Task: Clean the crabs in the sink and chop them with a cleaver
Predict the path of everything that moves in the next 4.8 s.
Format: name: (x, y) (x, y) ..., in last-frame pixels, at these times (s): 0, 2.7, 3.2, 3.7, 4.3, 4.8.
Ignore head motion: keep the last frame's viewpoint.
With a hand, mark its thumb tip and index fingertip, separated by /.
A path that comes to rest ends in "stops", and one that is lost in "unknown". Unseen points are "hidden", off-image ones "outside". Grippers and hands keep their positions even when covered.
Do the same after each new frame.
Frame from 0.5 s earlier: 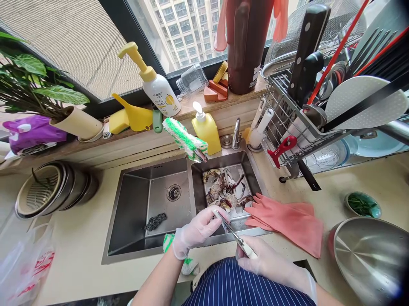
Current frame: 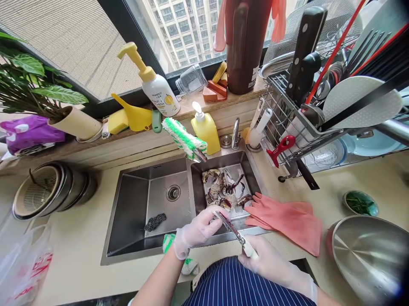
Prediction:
white-handled kitchen shears: (242, 241) hidden (247, 244) (241, 234) (241, 231) (241, 230)
short pale crab piece: (218, 215) (346, 243) stops
red and white crab leg segment: hidden (233, 184) (212, 205) (208, 216) (214, 214) (221, 213)
left hand: (223, 219)/(229, 220) (235, 182)/(235, 182) (217, 207)/(217, 200) (213, 216)/(215, 213) (218, 218)/(222, 213) (223, 217)/(220, 216)

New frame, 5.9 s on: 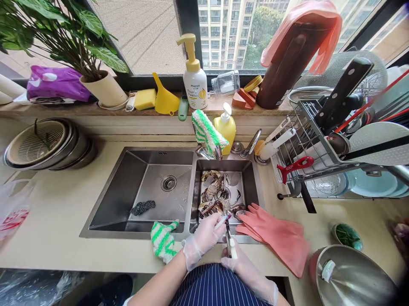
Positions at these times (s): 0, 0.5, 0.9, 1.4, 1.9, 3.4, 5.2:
white-handled kitchen shears: (230, 241) (231, 238) (232, 239) (229, 239) (238, 222) (241, 217) (233, 241)
red and white crab leg segment: (222, 220) (222, 220) (224, 219) (223, 218) (217, 209) (218, 211) (208, 201)
left hand: (224, 226)/(221, 229) (224, 224)/(220, 228) (225, 225)/(226, 226) (222, 225)/(225, 227) (221, 211)/(224, 212) (229, 216)/(230, 212) (213, 204)/(215, 202)
right hand: (224, 262)/(222, 245) (230, 264)/(226, 246) (231, 265)/(225, 245) (228, 262)/(224, 244) (234, 244)/(230, 230) (228, 218)/(227, 213) (232, 261)/(236, 263)

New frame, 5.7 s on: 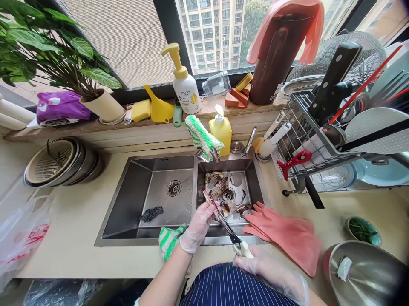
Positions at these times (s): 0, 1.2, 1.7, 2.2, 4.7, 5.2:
white-handled kitchen shears: (237, 242) (237, 244) (236, 243) hidden (232, 234) (231, 233)
red and white crab leg segment: (211, 203) (209, 203) (209, 203) (208, 205) (210, 204) (219, 203)
left hand: (216, 205)/(219, 205) (219, 207)/(221, 206) (217, 207)/(221, 209) (218, 210)/(222, 213) (218, 211)/(221, 212) (220, 211)/(220, 219)
right hand: (236, 263)/(243, 263) (230, 261)/(242, 262) (228, 260)/(240, 261) unknown

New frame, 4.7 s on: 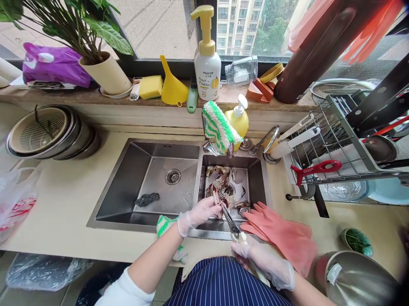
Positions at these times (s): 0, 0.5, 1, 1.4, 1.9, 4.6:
white-handled kitchen shears: (237, 233) (234, 230) (231, 229) (233, 233) hidden (252, 209)
red and white crab leg segment: (216, 200) (225, 200) (228, 205) (228, 209) (227, 212) (222, 212)
left hand: (225, 208)/(226, 209) (228, 208)/(224, 216) (229, 215)/(222, 223) (230, 216)/(221, 223) (232, 220)/(224, 227) (225, 209)/(226, 208)

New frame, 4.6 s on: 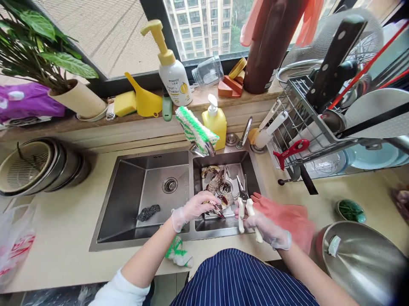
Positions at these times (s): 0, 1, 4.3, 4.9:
white-handled kitchen shears: (245, 201) outside (267, 217) (251, 218)
red and white crab leg segment: (218, 210) (336, 249) stops
left hand: (217, 206)/(220, 205) (248, 201)/(245, 201) (219, 203)/(220, 196) (223, 199)/(222, 196)
right hand: (246, 226)/(236, 212) outside (257, 226)/(257, 215) (246, 230)/(243, 220)

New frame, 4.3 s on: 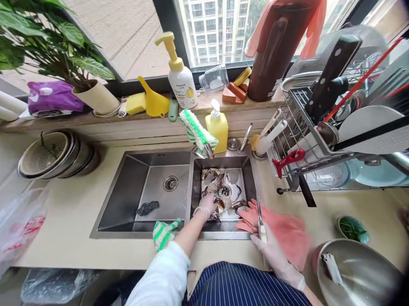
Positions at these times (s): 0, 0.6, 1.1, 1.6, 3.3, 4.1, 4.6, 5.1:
white-handled kitchen shears: (261, 226) (245, 225) (235, 200) (248, 205) (233, 227) (228, 228) (229, 232) (228, 227)
long jointed dark red crab leg: hidden (215, 208) (209, 229) (220, 206) (217, 209) (208, 224) (212, 228) (210, 227)
left hand: (216, 206)/(217, 200) (219, 203)/(219, 200) (219, 215)/(221, 216) (217, 212)/(219, 203) (215, 212)/(215, 208) (213, 227)/(214, 220) (219, 228)/(220, 221) (216, 226)/(218, 217)
right hand: (249, 234)/(251, 223) (239, 237)/(237, 226) (233, 211)/(229, 203) (234, 208)/(236, 207) (228, 244)/(225, 230) (233, 256)/(223, 237) (228, 258)/(222, 244) (231, 250)/(224, 236)

